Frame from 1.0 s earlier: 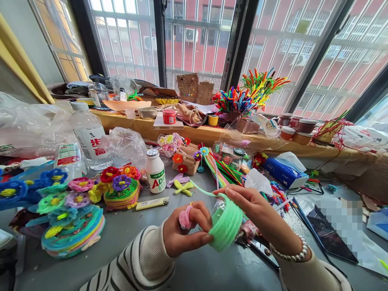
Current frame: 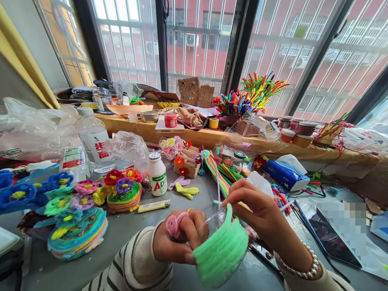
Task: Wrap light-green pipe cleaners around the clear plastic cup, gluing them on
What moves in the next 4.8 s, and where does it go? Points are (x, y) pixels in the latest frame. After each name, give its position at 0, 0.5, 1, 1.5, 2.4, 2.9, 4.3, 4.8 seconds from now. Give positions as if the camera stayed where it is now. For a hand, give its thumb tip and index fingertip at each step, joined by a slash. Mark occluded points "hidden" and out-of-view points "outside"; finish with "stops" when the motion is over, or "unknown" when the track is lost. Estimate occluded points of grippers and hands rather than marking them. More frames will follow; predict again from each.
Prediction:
clear plastic cup wrapped in green: (221, 247) (213, 252) (200, 218) (199, 205) (171, 178) (160, 176) (171, 181) (173, 181)
light-green pipe cleaner: (226, 207) (226, 214) hidden hidden (209, 155) (213, 186) (218, 188) (220, 187)
left hand: (195, 263)/(185, 259) (177, 266)/(181, 261) (198, 212)/(199, 211) unknown
right hand: (228, 206)/(223, 207) (231, 219)/(225, 222) (218, 218)/(211, 220) (220, 204)/(216, 208) (232, 161)/(233, 165) (208, 221)/(189, 213) (185, 247)/(189, 250) (177, 273)/(185, 275)

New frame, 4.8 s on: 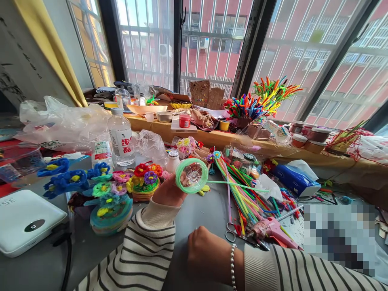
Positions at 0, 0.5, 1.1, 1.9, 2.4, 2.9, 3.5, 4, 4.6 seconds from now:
right hand: (193, 257)/(199, 259) (192, 254)/(200, 257) (203, 215)/(203, 217) (194, 244)/(200, 250) (203, 217)/(205, 220) (190, 251)/(198, 253) (196, 237)/(198, 239) (208, 207)/(203, 204) (219, 208)/(213, 209)

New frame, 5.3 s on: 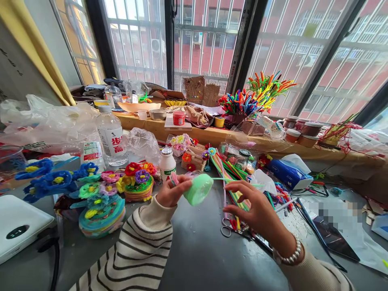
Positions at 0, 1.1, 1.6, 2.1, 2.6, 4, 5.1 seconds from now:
clear plastic cup wrapped in green: (199, 189) (215, 199) (213, 191) (215, 193) (223, 201) (225, 205) (225, 205)
pink hot glue gun: (266, 221) (266, 221) (267, 223) (282, 201) (271, 193) (272, 196) (274, 196)
left hand: (192, 183)/(192, 186) (210, 195)/(210, 198) (207, 188)/(208, 185) (215, 200)/(213, 197) (221, 209)/(210, 209) (222, 213)/(218, 211) (223, 212)/(220, 210)
right hand: (222, 208)/(223, 193) (269, 208)/(267, 206) (270, 232)/(276, 228) (284, 212)/(283, 207) (265, 205)/(276, 196) (269, 207)/(280, 198) (271, 207)/(283, 199)

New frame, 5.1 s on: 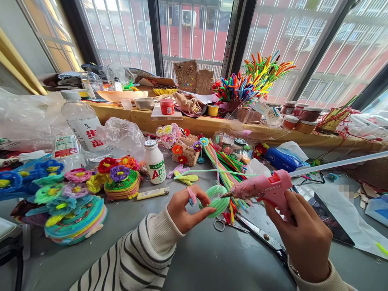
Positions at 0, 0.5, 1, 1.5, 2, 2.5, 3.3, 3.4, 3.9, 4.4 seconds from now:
pink hot glue gun: (270, 188) (272, 188) (273, 188) (274, 187) (274, 186) (274, 186) (276, 184) stops
right hand: (267, 200)/(279, 191) (269, 200)/(281, 189) (271, 199)/(282, 189) (272, 199)/(283, 189) (273, 198)/(284, 189) (274, 198)/(284, 189) (269, 196)/(287, 188) (268, 196)/(288, 188) (273, 197)/(287, 190) (276, 197)/(288, 188)

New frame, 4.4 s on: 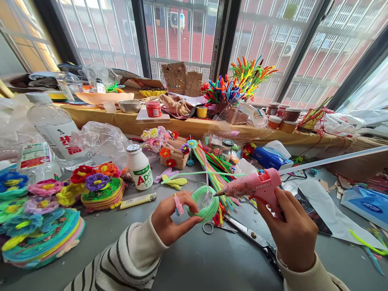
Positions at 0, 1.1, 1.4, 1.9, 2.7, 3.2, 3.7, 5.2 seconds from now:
clear plastic cup wrapped in green: (204, 204) (206, 207) (207, 208) (208, 209) (209, 212) (163, 174) (158, 171) (157, 169)
light-green pipe cleaner: (204, 172) (205, 172) (206, 172) (206, 173) (204, 173) (211, 174) (209, 176) (244, 138)
pink hot glue gun: (261, 185) (261, 184) (260, 183) (259, 184) (262, 182) (273, 196) (261, 226) (241, 230)
left hand: (199, 218)/(197, 216) (201, 222)/(200, 220) (201, 224)/(200, 222) (201, 226)/(200, 224) (201, 231)/(200, 227) (147, 183)/(145, 179) (146, 180)/(140, 177) (143, 176)/(142, 173)
right hand: (260, 197)/(270, 187) (259, 196)/(269, 184) (260, 196)/(270, 184) (258, 196)/(269, 186) (253, 194)/(270, 182) (266, 204)/(276, 201) (260, 234)/(266, 226) (234, 142)/(228, 153)

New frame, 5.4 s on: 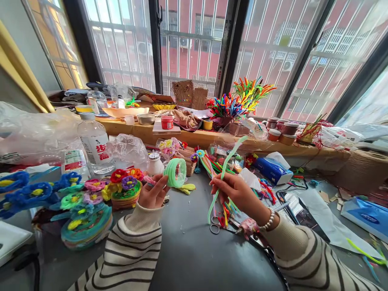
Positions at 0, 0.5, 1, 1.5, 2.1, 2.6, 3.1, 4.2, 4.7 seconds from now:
clear plastic cup wrapped in green: (175, 173) (191, 185) (199, 196) (200, 199) (199, 199) (199, 200) (194, 200) (185, 203) (184, 203)
light-green pipe cleaner: (223, 172) (244, 176) (259, 169) (256, 168) (252, 162) (254, 161) (251, 163) (242, 175) (240, 176)
left hand: (166, 178)/(163, 177) (184, 189)/(183, 190) (194, 201)/(190, 205) (194, 201)/(192, 204) (193, 201)/(192, 204) (192, 198)/(193, 203) (186, 192)/(187, 199) (181, 197)/(173, 202) (178, 199)/(169, 202)
right hand: (215, 180)/(213, 187) (223, 192)/(222, 198) (229, 177)/(227, 176) (222, 176)/(220, 181) (219, 177)/(216, 182) (218, 179)/(217, 183) (216, 181)/(214, 185) (208, 189)/(207, 191) (207, 189)/(206, 192)

